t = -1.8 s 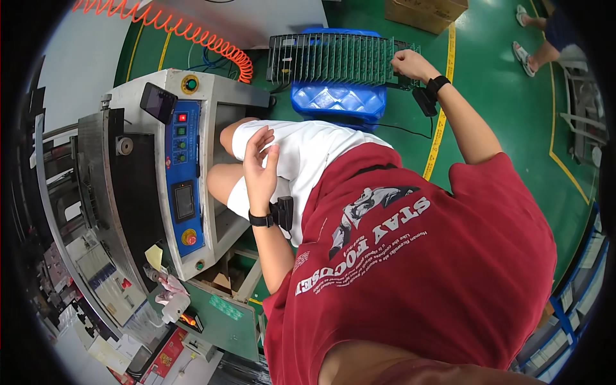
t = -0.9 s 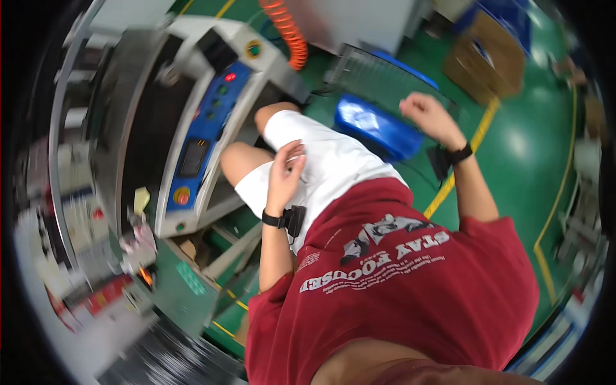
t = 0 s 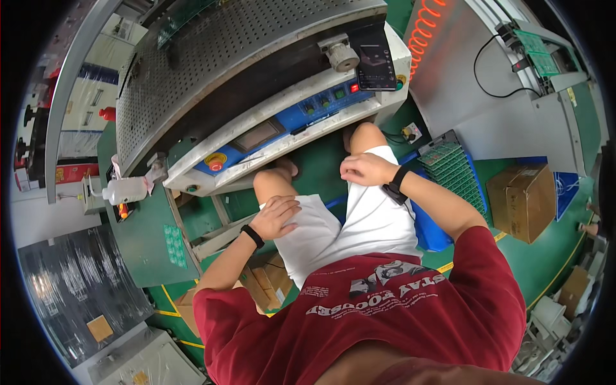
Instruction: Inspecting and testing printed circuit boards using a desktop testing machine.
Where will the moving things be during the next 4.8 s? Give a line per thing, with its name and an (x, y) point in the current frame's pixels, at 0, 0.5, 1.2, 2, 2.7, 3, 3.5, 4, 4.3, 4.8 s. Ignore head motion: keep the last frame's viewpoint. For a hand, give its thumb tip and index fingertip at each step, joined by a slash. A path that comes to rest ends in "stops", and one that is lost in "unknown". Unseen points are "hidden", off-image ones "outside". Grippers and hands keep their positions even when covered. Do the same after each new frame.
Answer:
left hand: (295, 224)/(298, 208) (279, 226)/(294, 202) (281, 215)/(289, 197) stops
right hand: (345, 177)/(349, 173) (362, 182)/(355, 177) (343, 177)/(344, 169) stops

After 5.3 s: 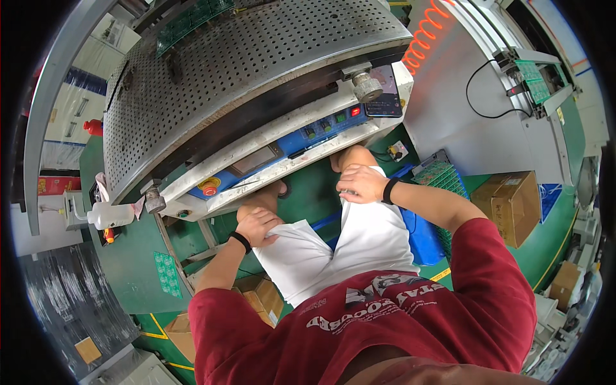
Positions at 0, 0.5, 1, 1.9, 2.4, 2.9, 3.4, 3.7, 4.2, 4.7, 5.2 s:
left hand: (275, 235)/(282, 223) (280, 233)/(281, 223) (339, 216)/(355, 220) outside outside outside outside outside (294, 202)/(294, 197) (302, 205)/(303, 202) (309, 205)/(310, 203)
right hand: (344, 195)/(346, 190) (342, 196)/(343, 190) (341, 194)/(343, 189) (345, 189)/(346, 184) (346, 187)/(348, 182) (348, 188)/(351, 183) (351, 189)/(353, 185) (351, 189)/(351, 184) (356, 171)/(356, 168) (405, 102)/(402, 88) (400, 136)/(394, 128)

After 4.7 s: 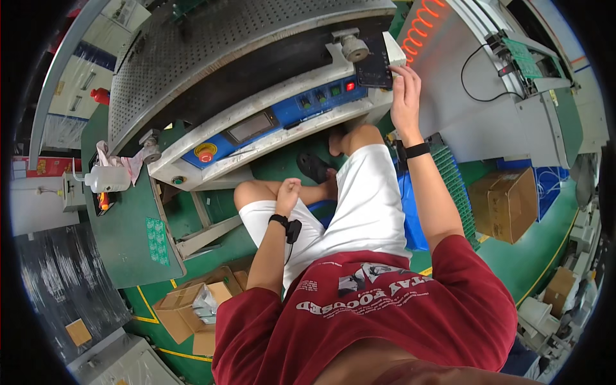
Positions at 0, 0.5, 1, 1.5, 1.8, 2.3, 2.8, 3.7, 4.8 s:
left hand: (298, 183)/(299, 181) (304, 185)/(305, 183) (301, 187)/(302, 186) (304, 192)/(304, 190) (306, 192)/(307, 190) (308, 192)/(308, 189) (310, 190)/(310, 187) (312, 189)/(312, 187) (305, 181)/(308, 178)
right hand: (399, 79)/(397, 67) (395, 116)/(391, 109) (358, 130)/(353, 129) (361, 145)/(356, 136) (380, 119)/(393, 106) (369, 99)/(393, 89) (371, 100)/(390, 88) (420, 190)/(413, 185) (466, 253)/(466, 257)

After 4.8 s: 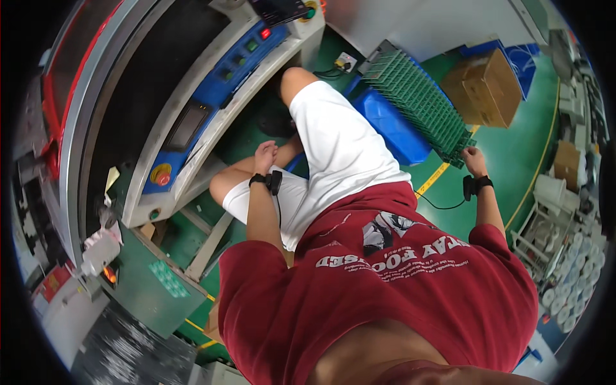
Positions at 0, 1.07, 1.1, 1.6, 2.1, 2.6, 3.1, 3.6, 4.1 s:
green printed circuit board: (464, 154) (299, 117) (296, 120) (313, 93) outside outside stops
left hand: (272, 145)/(273, 141) (270, 149)/(287, 147) (265, 153)/(283, 147) (289, 130)/(297, 142) (319, 123)/(334, 125) (318, 138)/(324, 139) (322, 130)/(326, 127) (314, 135)/(315, 131) (224, 178)/(220, 173)
right hand: (463, 150)/(464, 154) (342, 120)/(353, 125) (340, 122)/(350, 127) (361, 115)/(367, 131) (449, 14)/(440, 29) outside outside outside (314, 105)/(309, 117)

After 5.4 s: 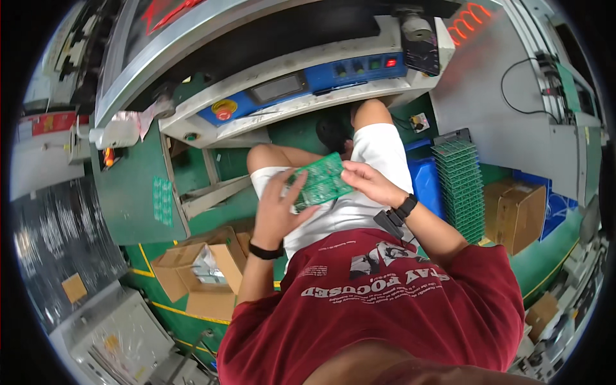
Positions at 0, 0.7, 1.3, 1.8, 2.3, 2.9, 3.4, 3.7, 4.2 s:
green printed circuit board: (319, 182) (305, 174) (297, 160) (289, 161) (303, 163) (297, 163) (267, 159) (269, 160) (272, 154)
left hand: (311, 206)/(302, 174) (290, 185)/(296, 186) (280, 176)/(285, 180) (277, 181)/(281, 186) (289, 183)/(292, 187) (281, 179)/(284, 184) (274, 178)/(276, 181) (276, 178)/(277, 180) (280, 175)/(280, 177)
right hand: (346, 168)/(332, 171) (441, 82)/(449, 68) (391, 136)/(406, 114) (348, 164)/(346, 156) (351, 162)/(350, 158) (356, 158)/(353, 158) (359, 156)/(359, 158) (364, 156)/(364, 157) (369, 154)/(369, 156)

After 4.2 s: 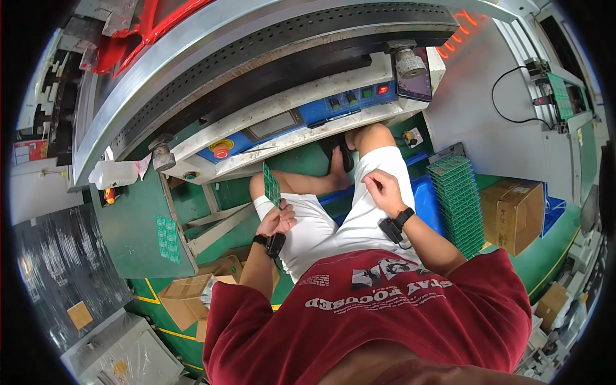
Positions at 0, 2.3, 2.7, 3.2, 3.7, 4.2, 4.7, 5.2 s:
green printed circuit board: (271, 185) (268, 189) (293, 184) (247, 76) (237, 8) outside outside outside
green printed circuit board: hidden hidden (259, 51) (268, 42) (277, 33) stops
left hand: (281, 205)/(281, 207) (275, 208)/(280, 210) (284, 204)/(287, 207) (184, 140)/(197, 141) outside outside/(188, 7) outside/(190, 14) outside/(190, 17)

